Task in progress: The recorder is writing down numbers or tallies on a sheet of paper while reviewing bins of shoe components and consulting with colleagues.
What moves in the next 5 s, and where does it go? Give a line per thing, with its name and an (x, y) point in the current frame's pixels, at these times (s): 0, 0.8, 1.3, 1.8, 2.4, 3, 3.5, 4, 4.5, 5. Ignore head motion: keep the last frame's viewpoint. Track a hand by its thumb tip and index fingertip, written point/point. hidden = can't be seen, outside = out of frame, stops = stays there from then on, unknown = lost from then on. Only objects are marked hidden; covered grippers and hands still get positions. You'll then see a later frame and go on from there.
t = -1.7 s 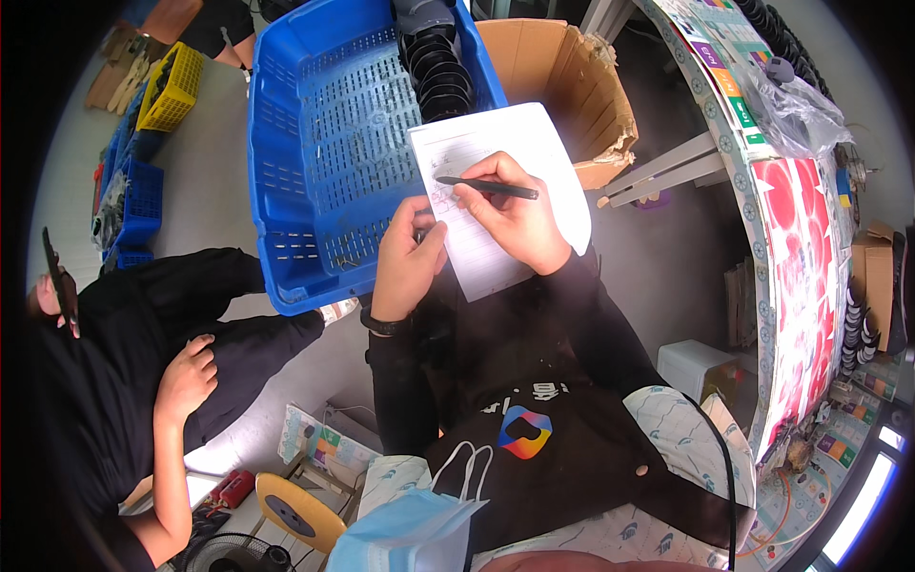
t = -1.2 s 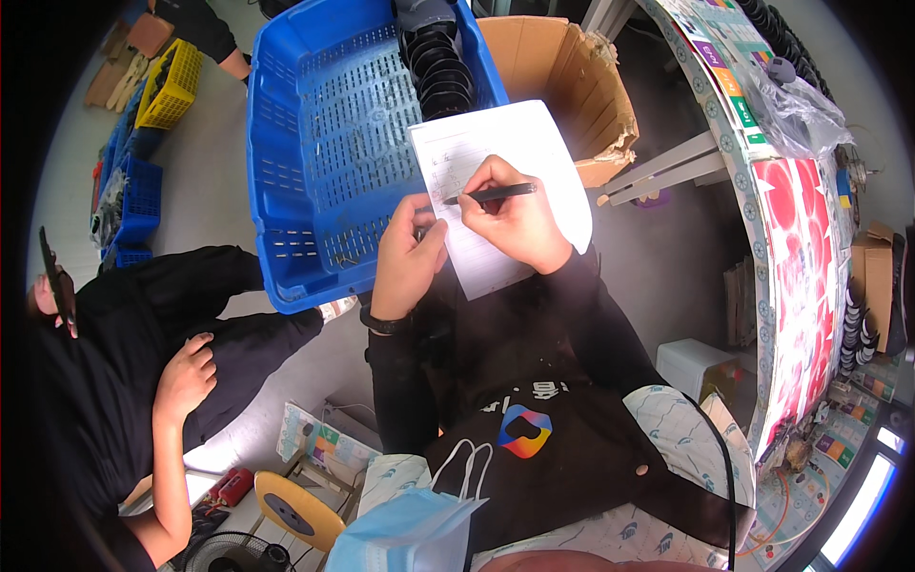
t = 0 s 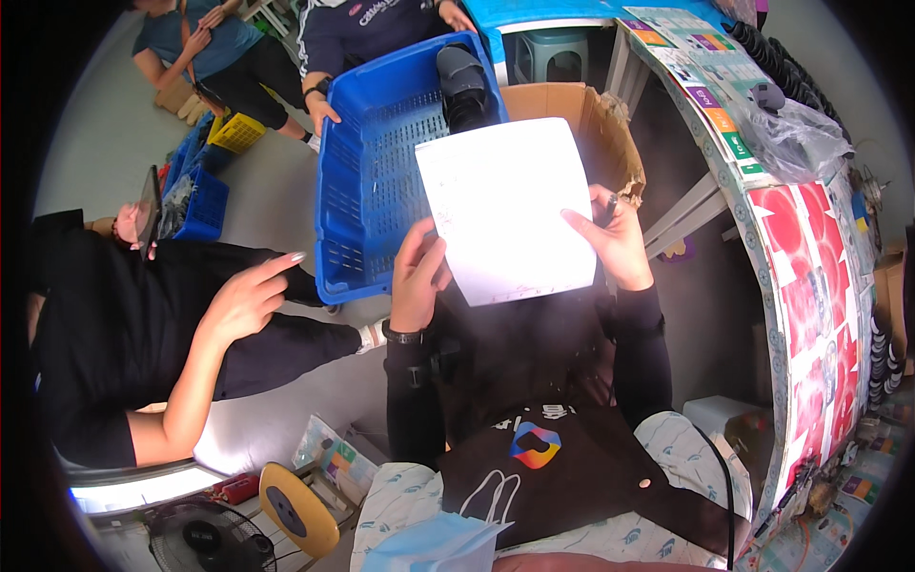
white lined paper pad: (509, 212) (509, 230) (506, 234) (494, 232) (505, 238) (489, 223) (490, 223) (483, 220) (461, 215) (451, 221)
black pen: (609, 210) (616, 236) (603, 232) (591, 230) (601, 234) (605, 230) (596, 221) (588, 213) (557, 202) (536, 192)
left hand: (444, 240)/(444, 218) (444, 245)/(438, 209) (446, 246)/(445, 220) (437, 244)/(435, 212) (445, 250)/(441, 217) (425, 254)/(414, 217) (432, 241)/(443, 217) (403, 224)/(434, 206) (388, 215)/(414, 199) (378, 218)/(401, 197)
right hand: (566, 211)/(571, 207) (567, 229)/(570, 216) (561, 228)/(564, 222) (547, 224)/(549, 215) (553, 227)/(554, 214) (550, 218)/(552, 206) (547, 211)/(547, 199) (537, 209)/(538, 199) (512, 201)/(512, 192) (497, 200)/(499, 192)

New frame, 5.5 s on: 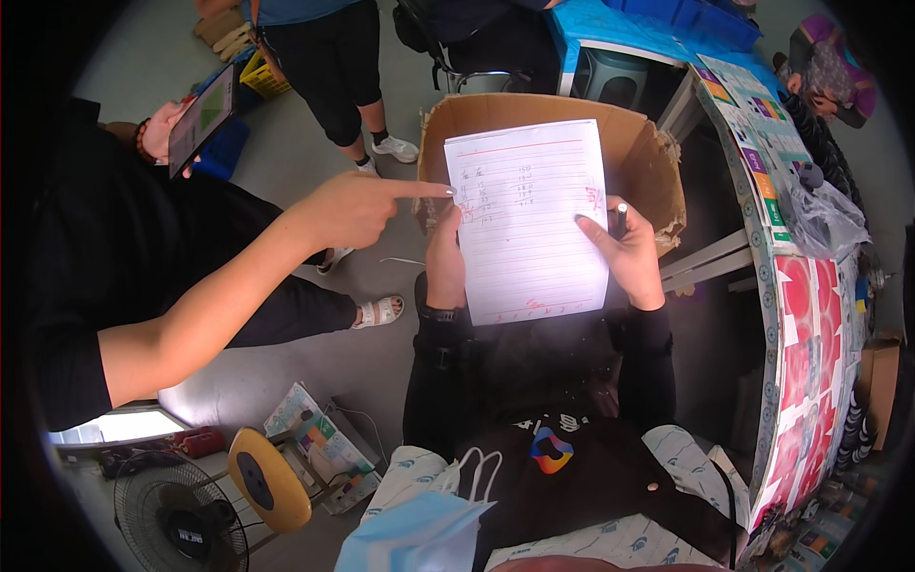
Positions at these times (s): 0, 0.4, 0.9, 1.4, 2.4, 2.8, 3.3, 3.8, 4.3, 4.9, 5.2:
white lined paper pad: (528, 222) (530, 224) (533, 224) (541, 226) (557, 219) stops
black pen: (619, 222) (625, 223) (628, 225) (636, 229) (574, 277) (571, 277) (577, 276) (575, 275) (571, 270) (567, 284) (566, 287)
left hand: (454, 203)/(478, 188) (455, 205)/(478, 190) (454, 212)/(482, 199) (488, 239)/(493, 204) (525, 253)/(531, 225) (525, 253)/(533, 226) (522, 259)/(529, 231) (521, 259)/(529, 227) (521, 262)/(527, 228) stops
right hand: (582, 218)/(583, 208) (585, 218)/(587, 210) (587, 218)/(588, 210) (596, 220)/(596, 209) (532, 251)/(548, 248) (529, 253)/(547, 253) (537, 248)/(554, 239) (534, 245)/(549, 241) (533, 247)/(549, 242) (529, 259)/(544, 259) (528, 266)/(543, 262)

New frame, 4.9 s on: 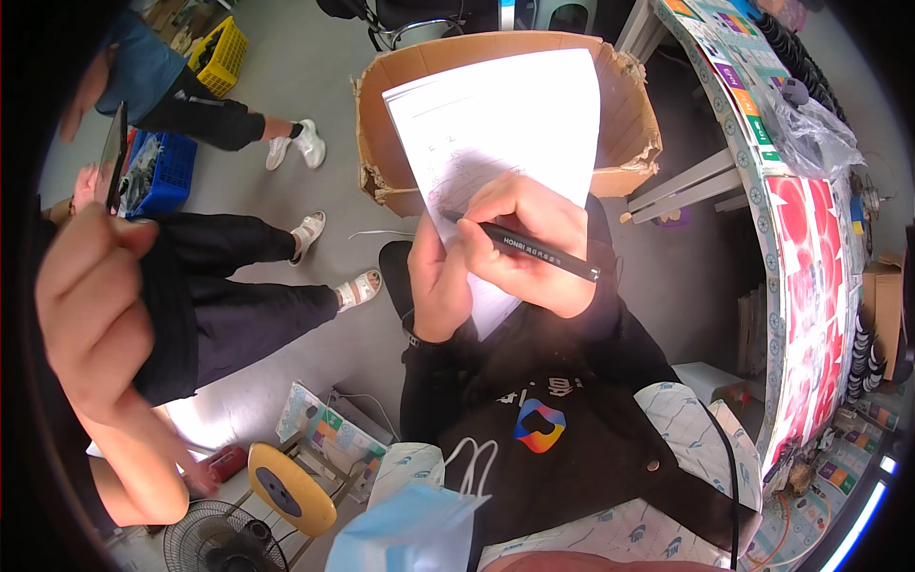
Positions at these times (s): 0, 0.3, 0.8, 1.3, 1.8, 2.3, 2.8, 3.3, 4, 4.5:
white lined paper pad: (497, 172) (496, 173) (496, 167) (525, 175) (509, 176) stops
black pen: (522, 246) (521, 249) (532, 240) (549, 243) (563, 224) (554, 222) (552, 221) (569, 239) stops
left hand: (461, 223)/(464, 181) (459, 225)/(461, 181) (455, 231)/(455, 194) (481, 231)/(482, 191) (474, 236)/(467, 189) (471, 235)/(464, 188) (471, 235)/(464, 190) (474, 233)/(470, 187) (469, 229)/(465, 185) (465, 226)/(462, 183)
right hand: (470, 223)/(487, 220) (471, 230)/(487, 223) (481, 234)/(486, 211) (499, 223)/(510, 204) (522, 205)/(536, 189) (512, 205)/(528, 190) (506, 204)/(524, 187) (522, 218)/(541, 211) stops

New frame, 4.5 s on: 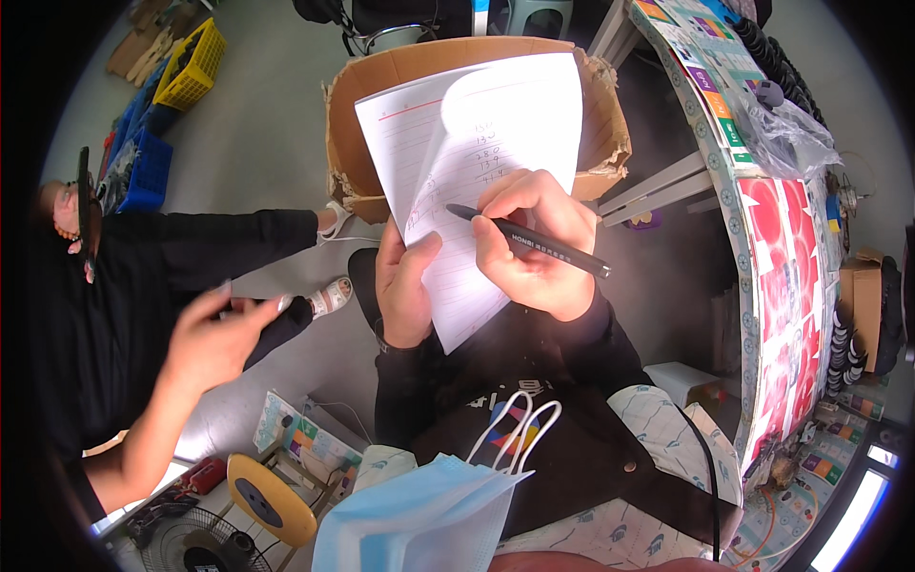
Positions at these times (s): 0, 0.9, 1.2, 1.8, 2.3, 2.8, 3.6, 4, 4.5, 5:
white lined paper pad: (469, 183) (480, 194) (472, 196) (472, 188) (492, 200) (511, 192) (581, 228) (575, 206) (530, 180) (524, 175)
black pen: (529, 239) (519, 203) (521, 214) (644, 178) (612, 193) (612, 189) (633, 228) (636, 214) (640, 197) (637, 190)
left hand: (428, 232)/(426, 189) (442, 229)/(435, 181) (437, 229)/(432, 184) (428, 230)/(421, 185) (427, 219)/(428, 177) (442, 209)/(448, 168) (447, 290)/(441, 307) (449, 246)/(456, 260) (434, 217)/(459, 207) (447, 217)/(457, 204)
right hand: (481, 217)/(499, 209) (477, 188)/(493, 178) (478, 195)/(495, 191) (617, 147)/(604, 142) (553, 190)/(552, 163) (562, 195)/(563, 167) (604, 233)/(607, 201) (610, 222)/(615, 194) (593, 184)/(593, 150) (588, 180)/(587, 147)

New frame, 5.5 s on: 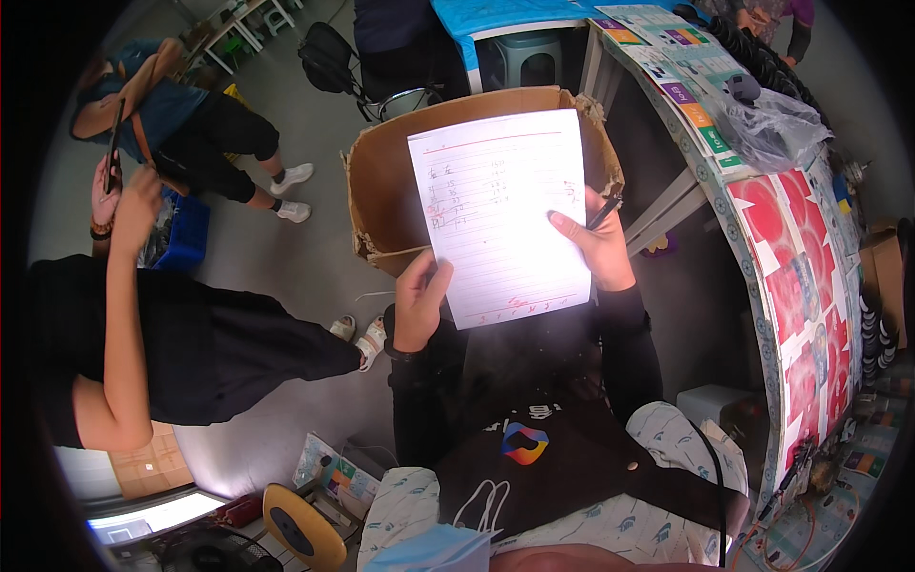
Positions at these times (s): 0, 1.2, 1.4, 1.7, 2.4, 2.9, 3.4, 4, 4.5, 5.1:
white lined paper pad: (502, 217) (479, 242) (468, 247) (464, 224) (483, 125) (517, 54) (529, 29) outside outside outside
black pen: (602, 214) (621, 120) (626, 143) (633, 183) (606, 48) outside outside outside outside outside
left hand: (445, 260)/(455, 250) (460, 225)/(449, 201) (460, 226)/(449, 202) (454, 222)/(442, 200) (463, 123)/(454, 111) (494, 40)/(477, 39) (505, 10)/(479, 12) outside (478, 10)/(471, 7) (323, 329)/(329, 336)
right hand: (554, 211)/(553, 183) (611, 134)/(663, 70) (559, 203)/(612, 128) (580, 201)/(549, 155) (582, 42)/(563, 39) outside outside outside outside outside

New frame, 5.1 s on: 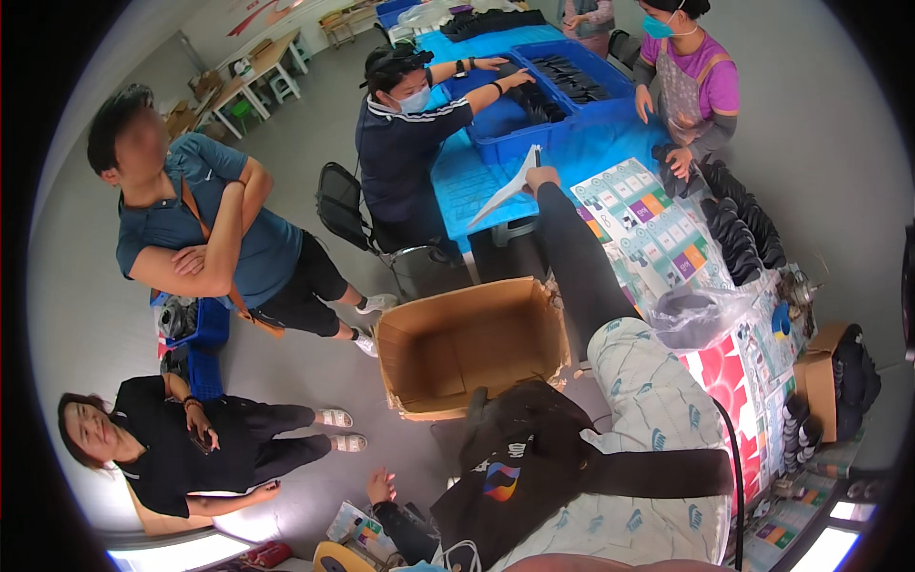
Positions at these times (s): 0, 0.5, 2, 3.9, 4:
white lined paper pad: (506, 190) (528, 170) (504, 186) (435, 399) (434, 399)
black pen: (538, 157) hidden (537, 154) (575, 267) (586, 262)
left hand: (382, 462)/(384, 464) (390, 451)/(392, 451) (575, 510)/(630, 494) (430, 415)/(420, 413) (431, 415)/(421, 413)
right hand: (527, 169)/(526, 172) (548, 154)/(554, 160) (524, 165)/(526, 167) (562, 262)/(547, 246) (576, 246)/(556, 240)

